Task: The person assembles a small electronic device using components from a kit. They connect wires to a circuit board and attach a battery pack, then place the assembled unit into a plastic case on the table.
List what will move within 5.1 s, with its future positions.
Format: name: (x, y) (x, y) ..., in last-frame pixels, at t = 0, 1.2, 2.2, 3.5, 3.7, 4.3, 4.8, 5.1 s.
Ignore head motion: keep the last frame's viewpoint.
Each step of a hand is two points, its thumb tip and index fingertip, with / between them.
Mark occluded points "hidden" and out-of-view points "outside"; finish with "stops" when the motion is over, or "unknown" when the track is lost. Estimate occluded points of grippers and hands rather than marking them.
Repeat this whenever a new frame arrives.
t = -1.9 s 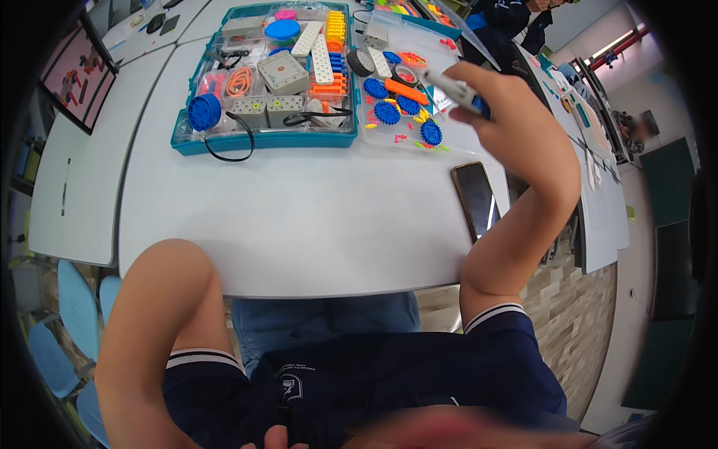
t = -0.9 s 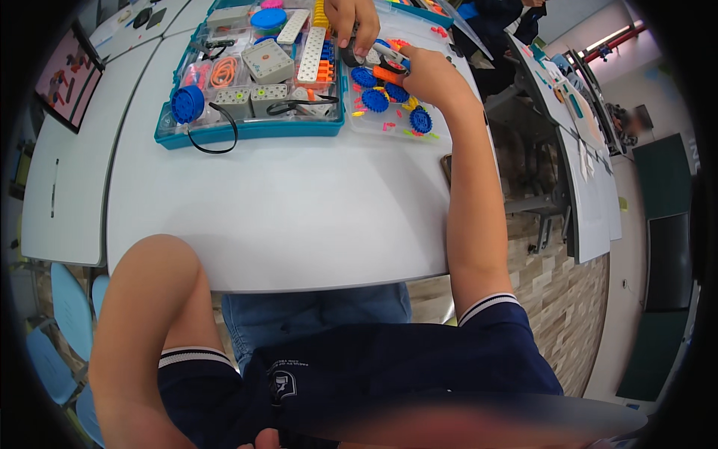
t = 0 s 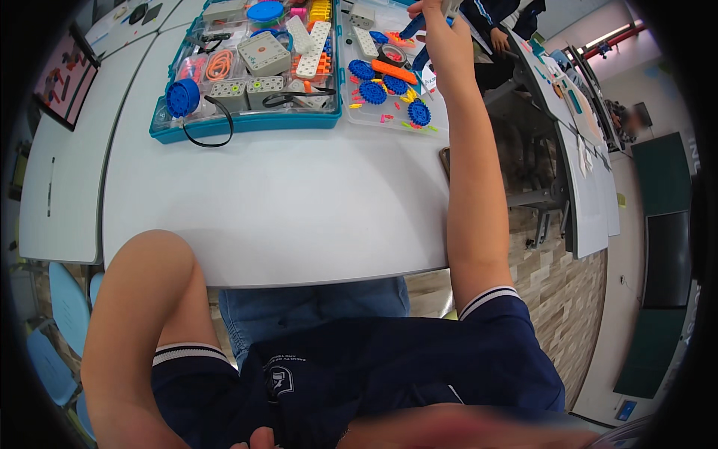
blue-handled gray pliers: (426, 27) (445, 33) (423, 38) (412, 36) (402, 27) (371, 24) (342, 56) (339, 56)
flat orange tool: (394, 72) (394, 72) (394, 72) (393, 68) (378, 51) (358, 55) (369, 57) (369, 57)
left hand: (200, 419)/(291, 429) (210, 415)/(288, 413) (234, 424)/(310, 412) (238, 445)/(293, 430) (238, 427)/(289, 411) (233, 429)/(290, 414) (222, 420)/(274, 403) (223, 423)/(274, 409)
right hand: outside/(410, 12) (425, 12)/(424, 38) (389, 58)/(399, 37) (389, 60)/(396, 38) (381, 42)/(399, 29) (348, 41)/(369, 26) (326, 81)/(320, 52) (321, 81)/(315, 54)

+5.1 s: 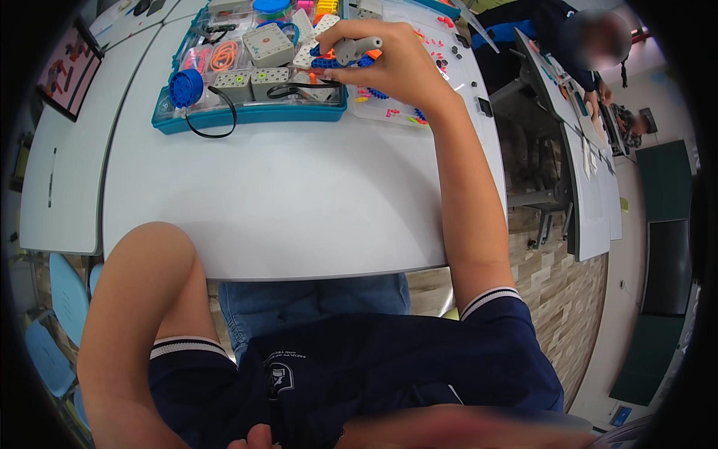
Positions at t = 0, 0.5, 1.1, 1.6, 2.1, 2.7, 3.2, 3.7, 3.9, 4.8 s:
blue-handled gray pliers: (346, 53) (346, 54) (335, 61) (397, 16) (475, 44) (433, 64) (431, 63) (440, 57) (440, 59) (450, 61)
left hand: (219, 423)/(270, 411) (230, 431)/(286, 419) (237, 440)/(296, 426) (226, 432)/(283, 423) (218, 440)/(271, 434) (204, 436)/(254, 433) unknown
right hand: (327, 77)/(321, 50) (324, 79)/(319, 52) (318, 79)/(315, 60) (378, 19)/outside outside/(459, 4) (411, 29)/(417, 28) (401, 34)/(409, 32) (411, 30)/(413, 29) (412, 32)/(412, 29) (429, 23)/(440, 32)

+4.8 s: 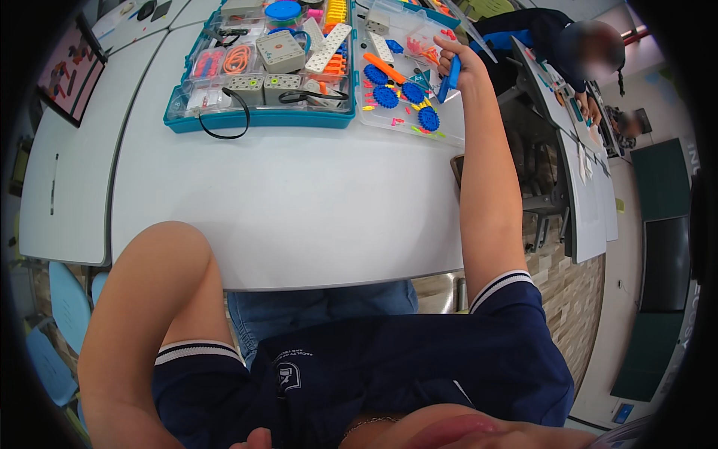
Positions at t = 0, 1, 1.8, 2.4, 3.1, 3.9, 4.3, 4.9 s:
blue-handled gray pliers: (452, 73) (452, 65) (414, 61) (509, 67) (501, 342) (502, 326) (519, 296) (412, 283)
large gray battery box: (280, 52) (280, 52) (280, 52) (280, 52) (280, 52) (280, 52) (281, 53) outside
right hand: (433, 35)/(443, 44) (435, 25)/(441, 31) (391, 32)/(405, 35) outside (557, 337)/(516, 433) (542, 412)/(538, 407) (536, 381)/(537, 374) (417, 297)/(385, 269)

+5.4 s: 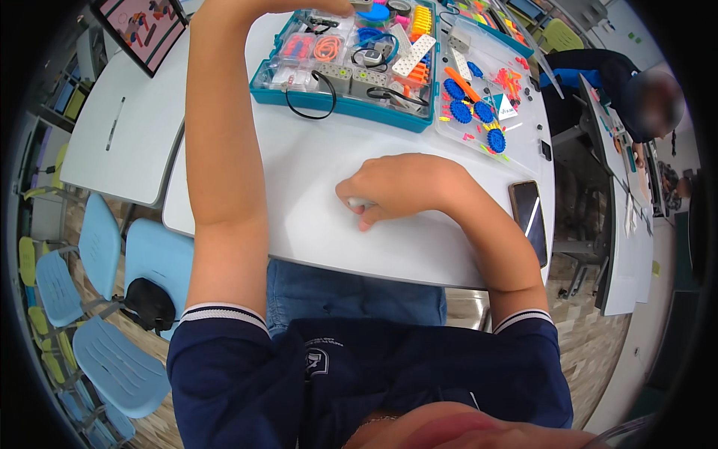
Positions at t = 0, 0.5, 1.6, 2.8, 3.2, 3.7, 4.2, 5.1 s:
blue-handled gray pliers: (360, 203) (339, 172) (361, 167) stops
gray motor with black cable: (333, 77) (333, 77) (474, 28) outside (492, 75) (466, 77) (467, 8) (468, 11)
large gray battery box: (361, 4) hidden (295, 46) (298, 32) stops
left hand: (343, 9)/outside (333, 19)/outside (305, 42)/(323, 2) outside (512, 69)/(492, 60) (468, 85)/(452, 55) (465, 17)/outside outside
right hand: (366, 229)/(364, 207) (338, 181)/(335, 158) (483, 34)/(491, 28) (498, 15)/(474, 48) (485, 85)/(480, 75) (491, 55)/(491, 46) (499, 19)/(505, 11) (486, 12)/(505, 3)

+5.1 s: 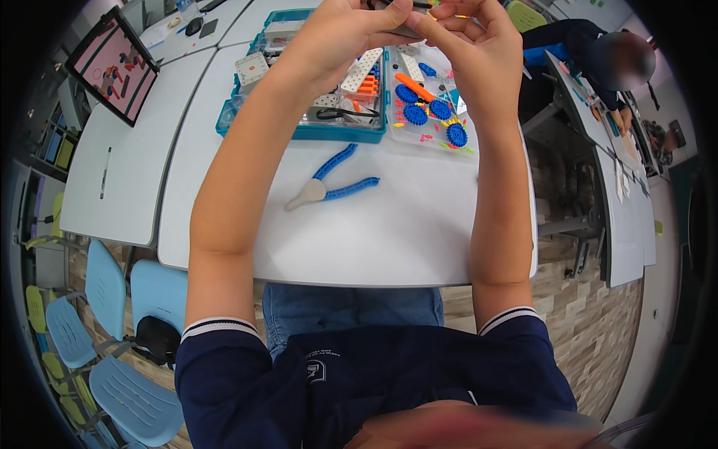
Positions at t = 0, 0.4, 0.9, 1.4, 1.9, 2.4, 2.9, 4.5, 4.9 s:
gray motor with black cable: (395, 16) (392, 30) (284, 59) (284, 86) (279, 74) (282, 79) (284, 95) (286, 110) (286, 105)
left hand: outside (418, 2)/outside (286, 72)/(287, 52) (292, 101)/(275, 85) (284, 90)/(271, 71) (283, 100)/(270, 72) (283, 114)/(278, 84) (269, 110)/(279, 86) (261, 100)/(268, 85)
right hand: (408, 12)/outside (397, 22)/outside (299, 85)/(308, 61) (292, 105)/(288, 77) (294, 91)/(287, 66) (292, 94)/(287, 72) (303, 89)/(286, 71) (286, 121)/(284, 100) (286, 115)/(284, 104)

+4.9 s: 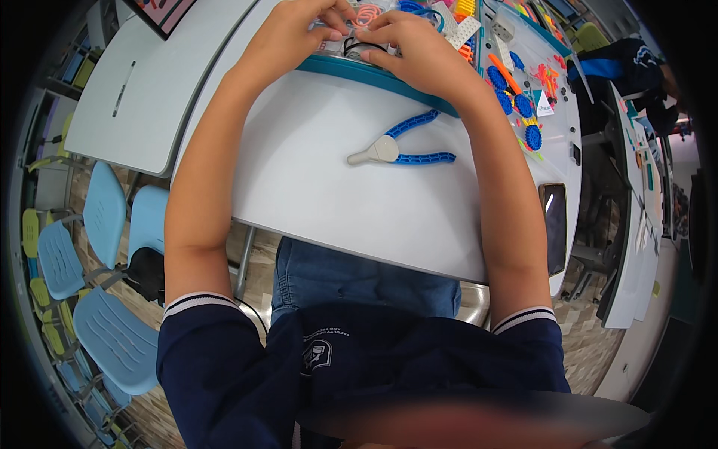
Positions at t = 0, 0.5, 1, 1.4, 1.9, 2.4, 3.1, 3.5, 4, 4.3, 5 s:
gray motor with black cable: (362, 46) (365, 44) (367, 40) (386, 12) (381, 10) (385, 9) (406, 24) (402, 34) (371, 12) (357, 15) (364, 15)
left hand: (334, 33)/(346, 18) (332, 37)/(347, 23) (339, 29)/(344, 17) (356, 21)/(358, 15) (351, 5)/(372, 1) (352, 9)/outside (370, 16)/(384, 10) (382, 36)/(371, 29) (347, 1)/(349, 3) outside/(356, 0) (349, 0)/(361, 5)
right hand: (361, 56)/(360, 44) (355, 52)/(362, 35) (366, 42)/(371, 22) outside outside outside (419, 3)/(425, 10) outside (395, 1)/outside (378, 14)/(373, 9) (380, 20)/(391, 3)

